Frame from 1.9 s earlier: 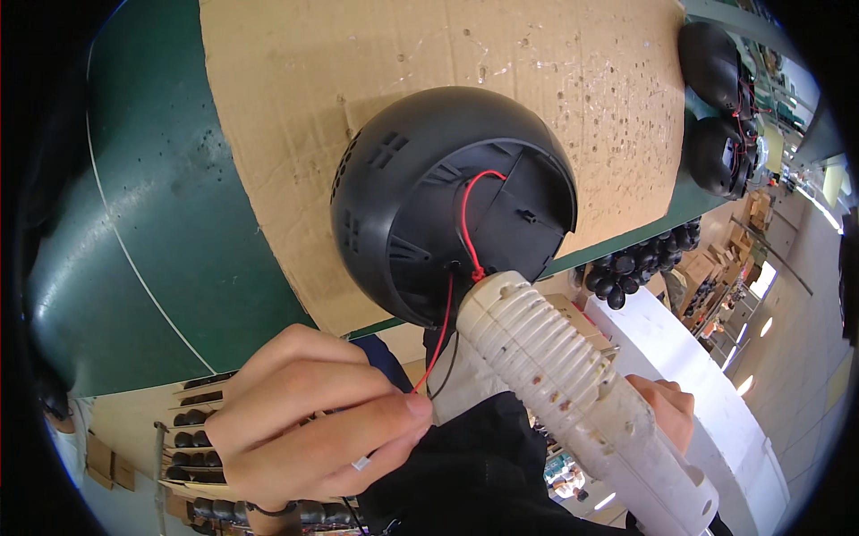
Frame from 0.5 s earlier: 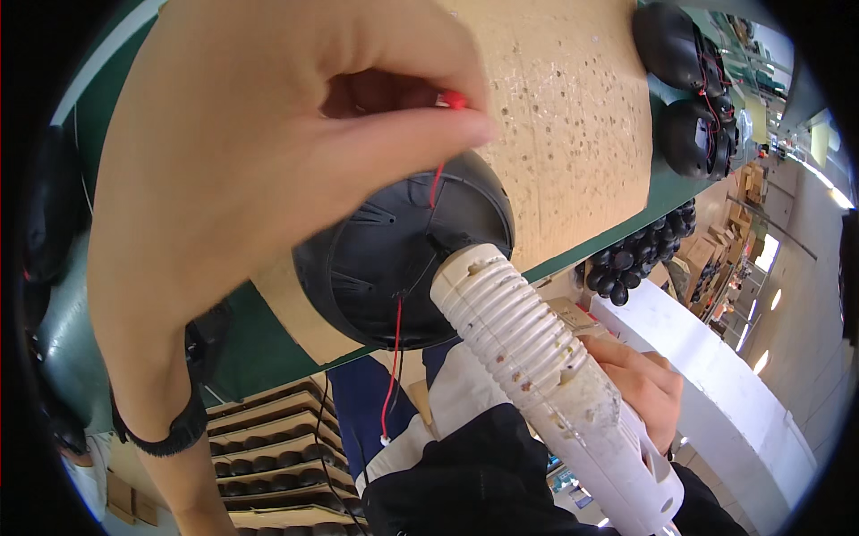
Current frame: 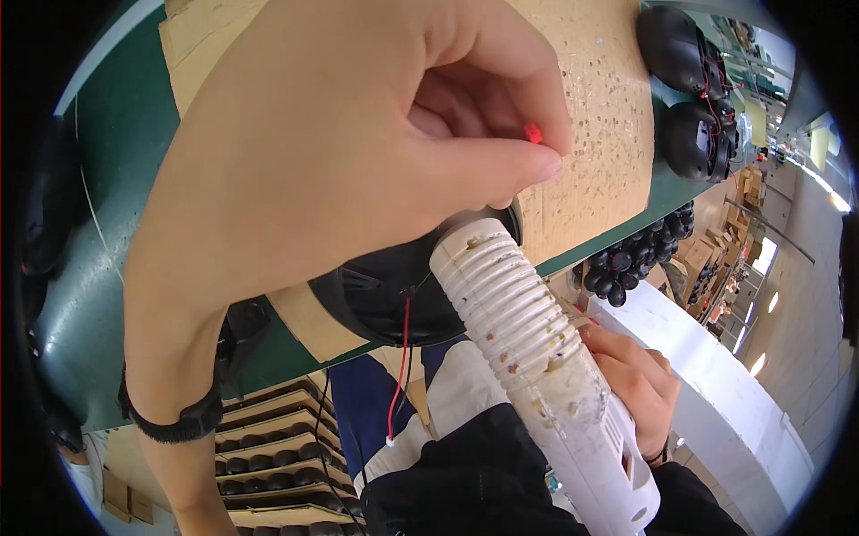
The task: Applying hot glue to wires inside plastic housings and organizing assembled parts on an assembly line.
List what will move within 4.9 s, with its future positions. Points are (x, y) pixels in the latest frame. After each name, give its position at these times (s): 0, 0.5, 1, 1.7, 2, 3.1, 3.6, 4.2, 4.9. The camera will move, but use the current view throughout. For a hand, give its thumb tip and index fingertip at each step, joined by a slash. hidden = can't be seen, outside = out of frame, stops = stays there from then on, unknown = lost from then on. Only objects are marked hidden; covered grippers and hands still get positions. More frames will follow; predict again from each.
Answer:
white hot glue gun: (544, 368) (542, 368) (550, 375) (637, 348) (674, 323) (675, 278) (693, 291) (669, 315) (666, 313)
round black plastic housing with wires: (403, 281) (386, 280) (365, 254) (387, 256) (201, 391) (69, 356) (69, 356) hidden hidden
round black plastic housing with wires: (671, 48) (671, 48) (671, 48) (671, 48) (671, 48) (752, 95) (788, 210) (662, 185) (653, 184)
left hand: (537, 164)/(548, 152) (436, 178)/(462, 151) (354, 322)/(389, 311) (391, 336)/(323, 159) (275, 396)/(156, 348) (625, 79)/outside (559, 256)/(576, 124) (561, 268)/(493, 162) (567, 261)/(493, 160)
right hand: (559, 408)/(575, 362) (553, 410)/(569, 368) (563, 408)/(578, 371) (646, 432)/(658, 376) (655, 402)/(666, 346) (660, 306)/(660, 286) (686, 328)/(682, 303) (666, 342)/(672, 310) (667, 345)/(672, 312)

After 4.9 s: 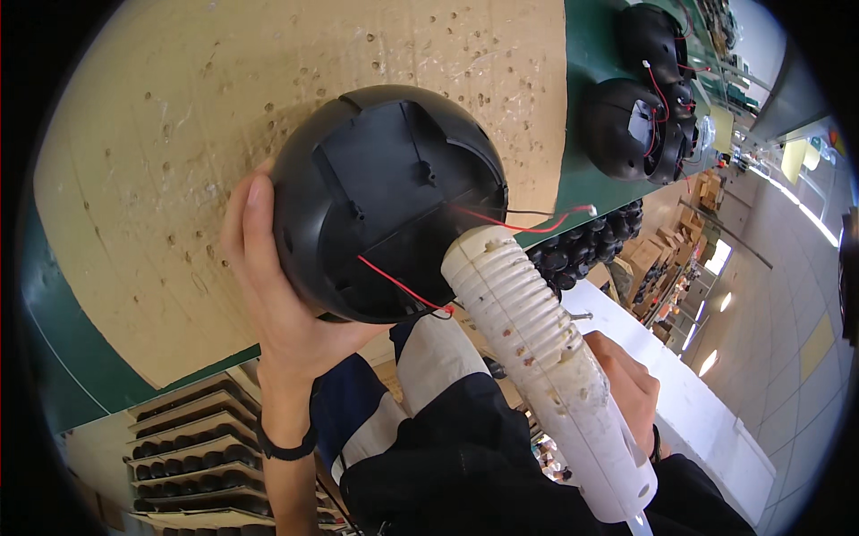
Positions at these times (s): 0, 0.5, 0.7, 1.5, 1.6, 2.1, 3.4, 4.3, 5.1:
white hot glue gun: (550, 368) (549, 357) (574, 361) (542, 398) (526, 395) (522, 387) (528, 359) (648, 372) (709, 372)
round black plastic housing with wires: (389, 204) (378, 207) (395, 198) (390, 196) (391, 197) (390, 199) (382, 200) (413, 194) hidden
left hand: (408, 290)/(240, 179) (405, 296)/(238, 183) (414, 294)/(239, 174) (380, 312)/(221, 224) (381, 302)/(221, 213) (386, 292)/(238, 213) (381, 287)/(247, 219) (402, 295)/(277, 161) (61, 342)/(49, 360)
right hand: (548, 410)/(558, 370) (549, 398)/(562, 359) (562, 399)/(579, 359) (550, 422)/(557, 388) (550, 425)/(553, 391) (541, 418)/(547, 388) (456, 373)/(452, 328) (609, 424)/(624, 365) (667, 416)/(644, 383)

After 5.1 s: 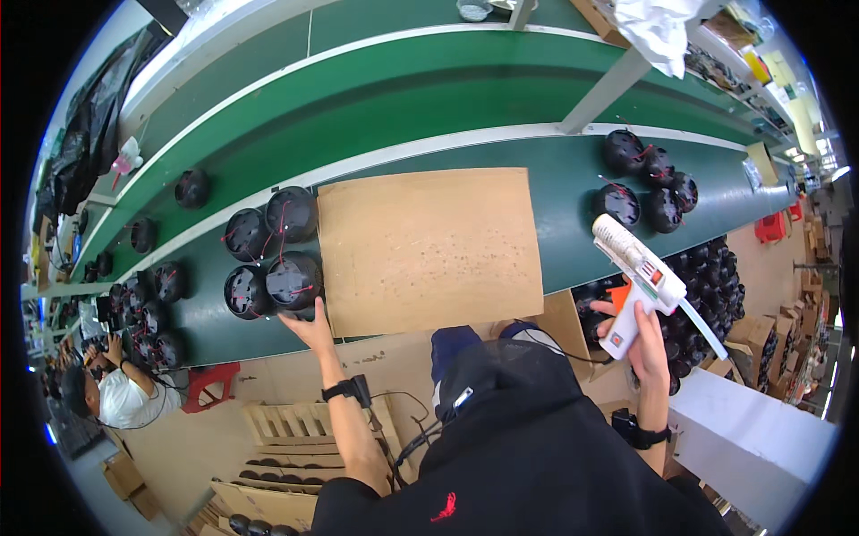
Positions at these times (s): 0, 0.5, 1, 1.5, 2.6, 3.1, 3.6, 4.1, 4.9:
white hot glue gun: (640, 268) (557, 256) (517, 223) (524, 224) (524, 224) (524, 224) (524, 224) hidden hidden
round black plastic housing with wires: (248, 291) (248, 291) (248, 291) (256, 284) (285, 317) (392, 447) (413, 511) (330, 534) (314, 528)
round black plastic housing with wires: (294, 280) (297, 276) (297, 276) (297, 276) (374, 324) (516, 349) (438, 389) (278, 492) (225, 504)
flat brown cardboard sheet: (429, 249) (497, 223) (497, 216) (497, 216) (497, 216) (497, 216) (497, 216) hidden hidden
left hand: (317, 300)/(285, 310) (427, 313)/(412, 283) (378, 383)/(370, 368) (261, 309)/(232, 264) (291, 333)/(253, 294) (425, 452)/(369, 443) (437, 497)/(407, 515) (352, 516)/(329, 534) (318, 505)/(336, 535)
right hand: (638, 302)/(622, 294) (566, 287)/(568, 256) (540, 255)/(532, 225) (329, 317)/(333, 259) (381, 366)/(378, 286) (529, 370)/(528, 309) (463, 397)/(434, 348) (299, 483)/(259, 461) (240, 494)/(215, 493)

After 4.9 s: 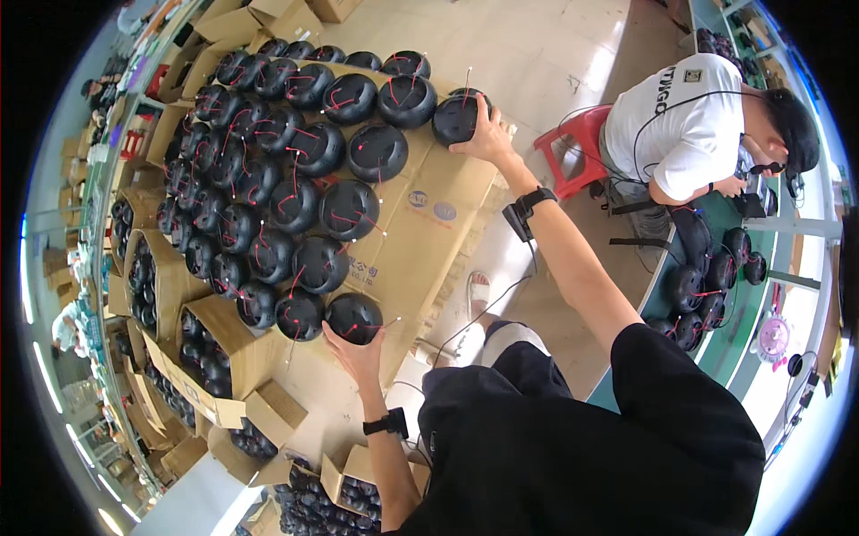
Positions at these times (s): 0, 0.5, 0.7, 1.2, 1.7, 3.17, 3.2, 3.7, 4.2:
round black plastic housing with wires: (353, 319) (442, 178) (440, 160) (446, 161) (438, 167) stops
round black plastic housing with wires: (605, 475) (605, 475) (605, 475) (605, 475) (605, 475) (597, 465) (593, 459) (399, 397) (379, 320)
round black plastic housing with wires: (582, 497) (582, 497) (582, 497) (582, 497) (582, 497) (581, 497) (581, 495) (561, 453) (433, 248)
left hand: (382, 331)/(324, 320) (464, 202)/(403, 175) (461, 180)/(398, 164) (456, 193)/(393, 173) (432, 337)/(437, 323) (577, 465)/(609, 436) (572, 457)/(602, 426) (412, 384)/(375, 343) (417, 303)/(361, 275)
right hand: (454, 152)/(484, 94) (466, 146)/(496, 111) (471, 142)/(495, 109) (488, 143)/(511, 111) (543, 348)/(543, 347) (564, 488)/(592, 496) (564, 488)/(591, 496) (544, 452)/(587, 432) (435, 280)/(472, 213)

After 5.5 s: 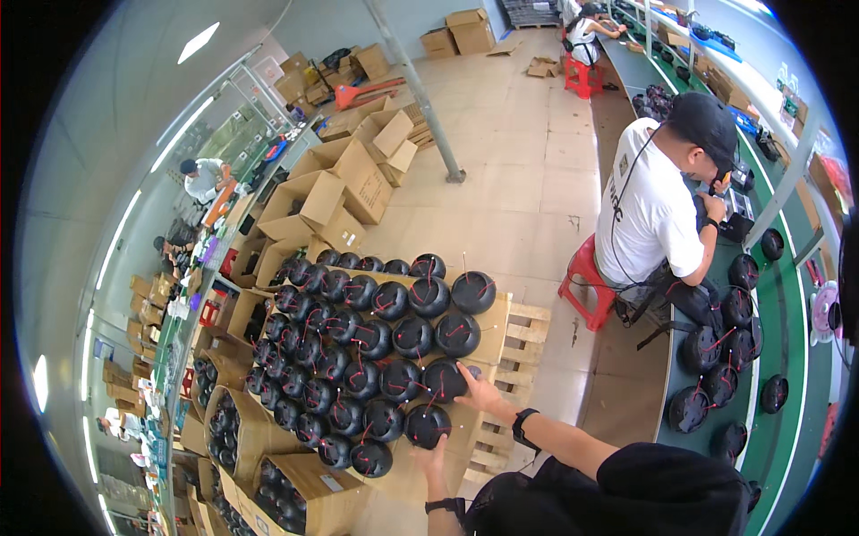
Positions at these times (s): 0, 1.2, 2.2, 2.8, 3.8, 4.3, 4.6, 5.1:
round black plastic housing with wires: (427, 425) (411, 447) hidden hidden hidden hidden hidden hidden
round black plastic housing with wires: (444, 379) (419, 425) hidden hidden hidden hidden hidden hidden
left hand: (445, 435)/(413, 443) outside outside outside outside outside stops
right hand: (462, 401)/(465, 361) (550, 535)/(536, 534) outside outside outside outside outside outside

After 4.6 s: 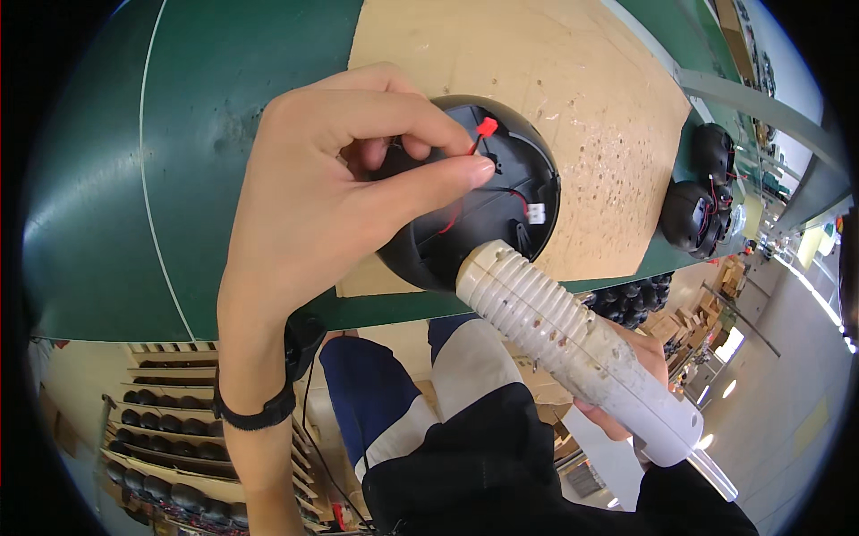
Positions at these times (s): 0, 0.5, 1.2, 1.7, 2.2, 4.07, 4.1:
white hot glue gun: (577, 351) (568, 356) (571, 351) (626, 338) (616, 338) (715, 337) (728, 332)
round black plastic housing with wires: (464, 194) (460, 197) (453, 194) (486, 195) (513, 163) (444, 195) (427, 201)
left hand: (460, 171)/(451, 162) (461, 172)/(450, 161) (390, 319)/(393, 280) (445, 220)/(477, 143) (485, 265)/(542, 247) (431, 289)/(387, 107) (428, 290)/(370, 120)
right hand: (575, 397)/(569, 369) (568, 394)/(575, 366) (570, 400)/(577, 371) (584, 393)/(592, 357) (586, 389)/(594, 340) (666, 385)/(661, 346) (669, 377)/(664, 330)

